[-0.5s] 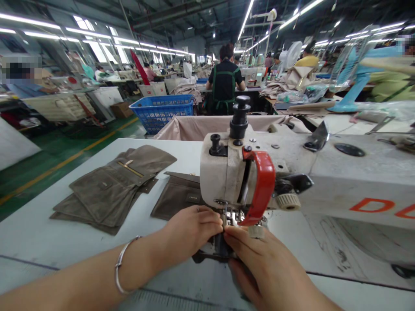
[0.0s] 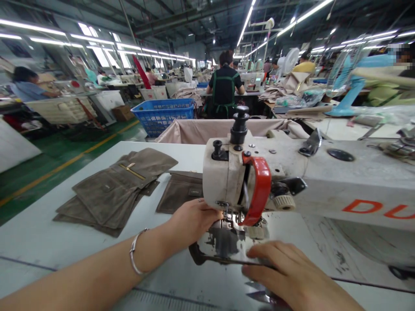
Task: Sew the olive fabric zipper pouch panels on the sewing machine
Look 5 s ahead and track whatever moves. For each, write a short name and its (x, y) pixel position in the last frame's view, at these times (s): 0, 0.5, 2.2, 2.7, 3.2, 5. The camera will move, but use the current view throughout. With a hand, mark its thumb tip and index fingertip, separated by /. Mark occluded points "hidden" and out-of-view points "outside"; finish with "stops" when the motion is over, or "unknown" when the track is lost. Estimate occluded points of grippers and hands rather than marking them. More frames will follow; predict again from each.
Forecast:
olive fabric zipper pouch: (186, 194) (186, 193) (194, 248) (182, 263) (197, 277) (196, 259)
pink thread snips: (269, 297) (238, 226) (290, 264) stops
right hand: (263, 288)/(245, 275) (254, 240)/(241, 241) (235, 308)/(212, 279) (223, 257)/(230, 236) (215, 270)/(228, 264) outside

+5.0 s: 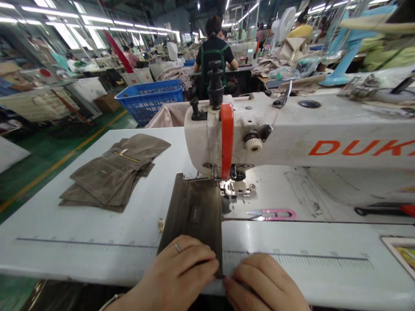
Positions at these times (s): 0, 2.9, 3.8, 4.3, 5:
olive fabric zipper pouch: (193, 220) (193, 212) (193, 222) (194, 207) (194, 188)
pink thread snips: (272, 214) (273, 249) (280, 223) stops
left hand: (207, 269)/(222, 269) (199, 255)/(223, 248) (213, 274)/(219, 276) unknown
right hand: (238, 279)/(227, 284) (269, 245)/(266, 248) unknown

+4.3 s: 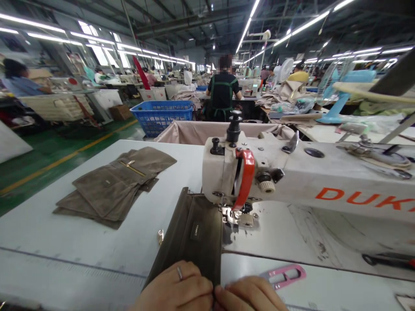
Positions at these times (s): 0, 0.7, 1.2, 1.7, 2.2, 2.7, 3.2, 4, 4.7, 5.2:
olive fabric zipper pouch: (194, 231) (197, 210) (194, 190) (193, 181) (192, 179) (172, 208) (179, 234) (180, 214) (186, 201) (182, 204)

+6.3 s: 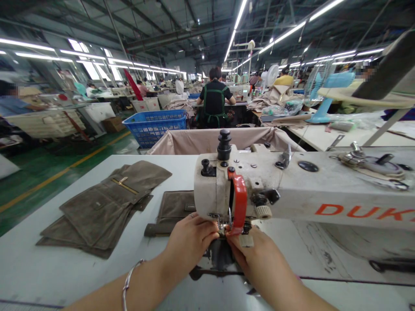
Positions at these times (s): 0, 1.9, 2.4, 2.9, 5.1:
olive fabric zipper pouch: (111, 194) (111, 194) (109, 197) (115, 285) (170, 247)
pink thread snips: (252, 291) hidden hidden (305, 270) (305, 270)

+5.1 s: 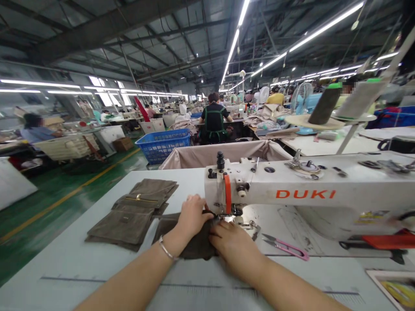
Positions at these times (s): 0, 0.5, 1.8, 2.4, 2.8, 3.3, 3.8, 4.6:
olive fabric zipper pouch: (187, 238) (188, 242) (190, 238) (190, 235) (188, 239) (190, 232) (191, 229) (192, 226)
left hand: (212, 212)/(209, 210) (214, 238)/(224, 230) (221, 264)/(227, 242) (213, 240)/(223, 230) (222, 267)/(231, 247) (221, 254)/(229, 251) (220, 247)/(226, 248) (218, 247)/(226, 248)
right hand: (215, 243)/(212, 245) (229, 250)/(220, 243) (251, 252)/(228, 245) (230, 257)/(225, 258) (231, 256)/(226, 264) (237, 255)/(228, 260) (239, 252)/(232, 259) (237, 254)/(223, 247)

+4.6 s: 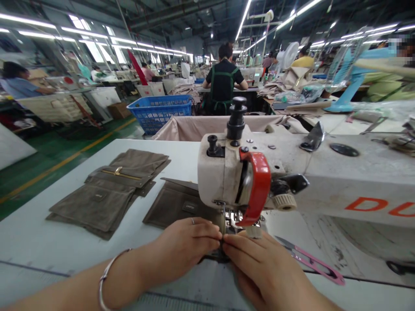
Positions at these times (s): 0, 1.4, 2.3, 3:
olive fabric zipper pouch: (184, 210) (182, 267) (192, 279) (185, 272)
left hand: (212, 248)/(222, 248) (213, 231)/(225, 227) (206, 238)/(220, 220) unknown
right hand: (238, 261)/(219, 250) (237, 251)/(224, 235) (238, 257)/(224, 247) (216, 261)/(225, 254)

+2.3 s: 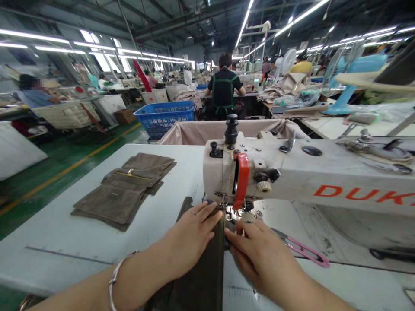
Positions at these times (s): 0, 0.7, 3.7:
olive fabric zipper pouch: (198, 263) (193, 252) (203, 215)
right hand: (238, 245)/(225, 238) (218, 243)/(226, 240) unknown

